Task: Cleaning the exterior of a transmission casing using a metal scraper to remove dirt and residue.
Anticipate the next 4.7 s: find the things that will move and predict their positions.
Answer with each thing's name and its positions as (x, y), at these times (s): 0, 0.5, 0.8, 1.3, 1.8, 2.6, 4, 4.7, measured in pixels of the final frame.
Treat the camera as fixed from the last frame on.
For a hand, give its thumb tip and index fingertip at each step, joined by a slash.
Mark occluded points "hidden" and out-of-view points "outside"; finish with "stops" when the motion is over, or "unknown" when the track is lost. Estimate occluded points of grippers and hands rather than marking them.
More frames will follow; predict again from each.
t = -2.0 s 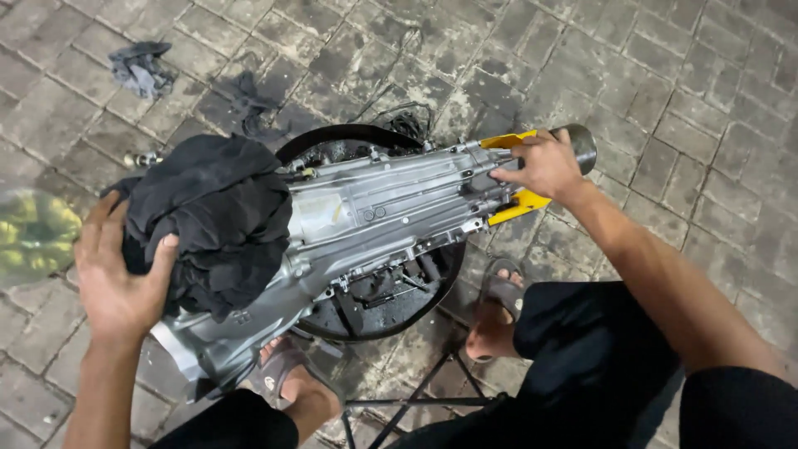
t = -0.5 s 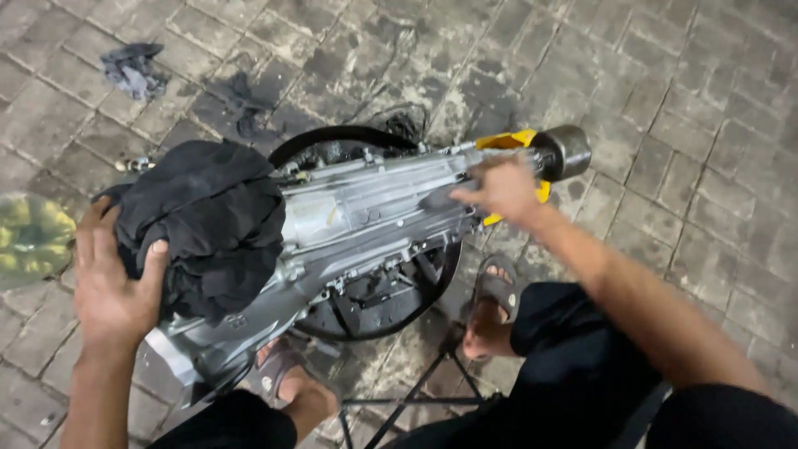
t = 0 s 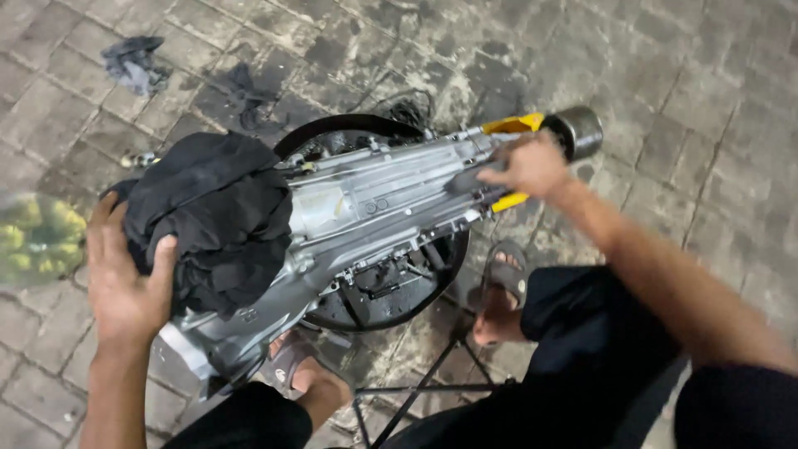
dark gray scraper brush: (489, 173) (503, 155) (468, 178) (536, 110) (517, 150) (518, 146) (533, 150) (479, 163)
right hand: (467, 173)/(492, 164) (480, 162)/(520, 173) (457, 178)/(481, 163) (535, 107)/(545, 125) (532, 171)/(527, 156) (507, 148)/(522, 142) (516, 146)/(538, 143) (483, 142)/(503, 164)

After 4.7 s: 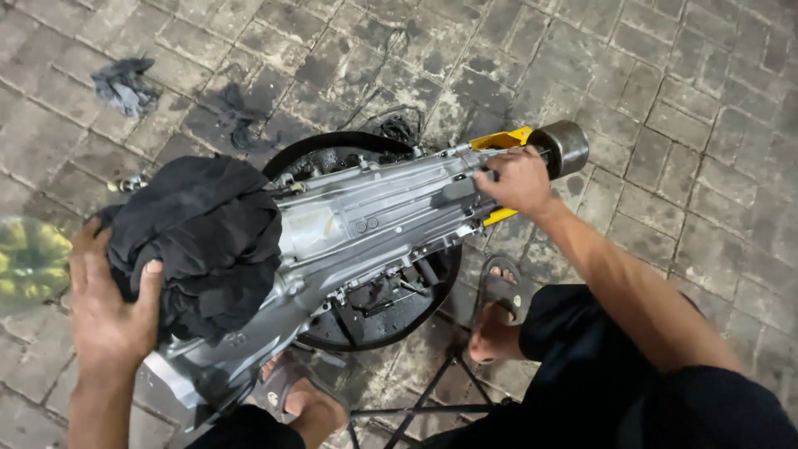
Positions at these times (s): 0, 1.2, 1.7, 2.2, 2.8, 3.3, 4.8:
dark gray scraper brush: (475, 183) (496, 173) (500, 172) (485, 177) (482, 182) (504, 171) (487, 175)
right hand: (479, 163)/(499, 184) (489, 165)/(505, 168) (498, 159)/(518, 180) (485, 164)/(493, 162) (490, 167)/(499, 178) (496, 158)/(504, 162) (488, 164)/(498, 173)

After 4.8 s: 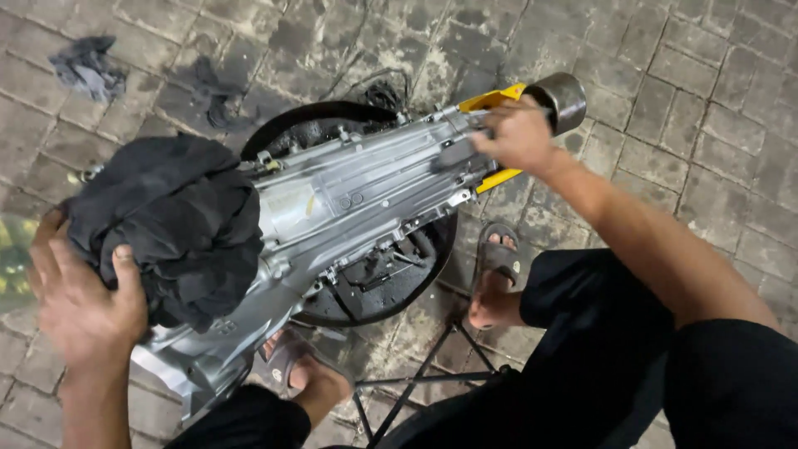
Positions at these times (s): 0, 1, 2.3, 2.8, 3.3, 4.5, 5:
dark gray scraper brush: (475, 145) (530, 98) (487, 151) (479, 144) (455, 149) (494, 148) (505, 143)
left hand: (125, 250)/(65, 220) (119, 250)/(61, 219) (125, 250)/(72, 229) (126, 247)/(76, 240) (122, 251)/(70, 227) stops
right hand: (476, 132)/(487, 141) (525, 85)/(546, 117) (499, 163)/(506, 153) (489, 140)/(503, 142) (466, 151)/(473, 148) (501, 155)/(514, 149) (513, 152)/(531, 147)

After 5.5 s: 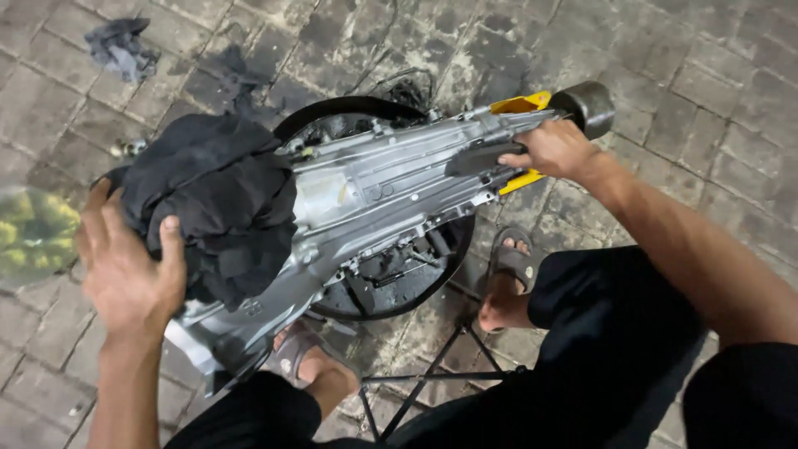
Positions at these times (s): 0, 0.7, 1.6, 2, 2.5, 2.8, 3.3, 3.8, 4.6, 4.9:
dark gray scraper brush: (490, 156) (495, 157) (531, 142) (547, 151) (509, 145) (481, 154) (521, 143) (511, 160) (533, 145) (497, 154)
right hand: (506, 161)/(526, 148) (507, 161)/(541, 161) (530, 149)/(559, 159) (550, 147)/(568, 149) (505, 133)/(555, 137) (482, 147)/(529, 148) (519, 140)/(565, 149) (509, 148)/(565, 147) (522, 147)/(570, 153) (490, 159)/(535, 155)

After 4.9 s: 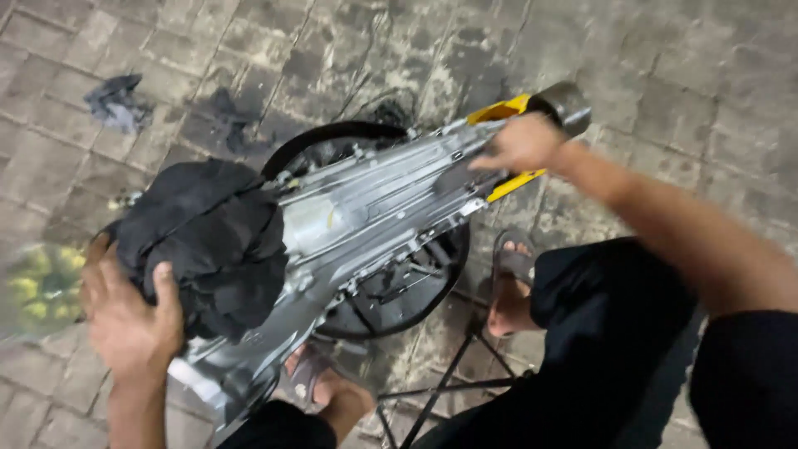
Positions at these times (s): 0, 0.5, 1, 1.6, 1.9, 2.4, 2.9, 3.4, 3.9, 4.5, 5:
dark gray scraper brush: (475, 167) (495, 156) (452, 184) (485, 191) (430, 215) (445, 186) (422, 197) (422, 203) (427, 182) (452, 177) (440, 187)
left hand: (159, 270)/(113, 249) (158, 267)/(110, 250) (157, 264)/(111, 240) (158, 266)/(112, 257) (156, 265)/(112, 251) (154, 266)/(107, 250) (155, 269)/(101, 246) (429, 212)/(403, 200) (428, 202)/(417, 178) (447, 200)/(442, 174) (439, 198)/(434, 170)
right hand: (469, 173)/(512, 163) (491, 155)/(540, 154) (462, 170)/(469, 174) (491, 208)/(491, 167) (423, 231)/(406, 231) (432, 181)/(429, 203) (421, 181)/(401, 199) (407, 203)/(375, 220) (472, 344)/(473, 337) (457, 343)/(448, 323) (469, 334)/(458, 316)

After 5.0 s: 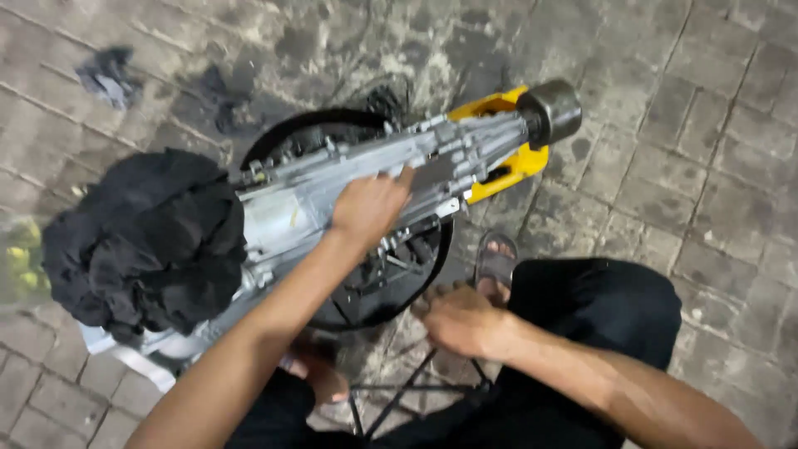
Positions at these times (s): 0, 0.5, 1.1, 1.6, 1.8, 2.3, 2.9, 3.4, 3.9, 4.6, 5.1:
dark gray scraper brush: (411, 182) (406, 182) (433, 167) (425, 170) (405, 179) (409, 181) (421, 170) (407, 183) (412, 178) (404, 191) (415, 182)
left hand: (410, 194)/(407, 164) (404, 205)/(397, 180) (428, 188)/(423, 160) (420, 194)/(412, 165) (405, 205)/(397, 177) (408, 201)/(402, 175) (415, 193)/(409, 167) (406, 202)/(403, 173) (408, 197)/(404, 171) (401, 207)/(395, 179) (412, 199)/(407, 169)
right hand: (429, 335)/(421, 316) (445, 267)/(448, 244) (469, 234)/(480, 218) (431, 213)/(465, 137) (433, 211)/(466, 136) (432, 209)/(464, 136) (430, 207)/(466, 148) (431, 209)/(464, 138) stops

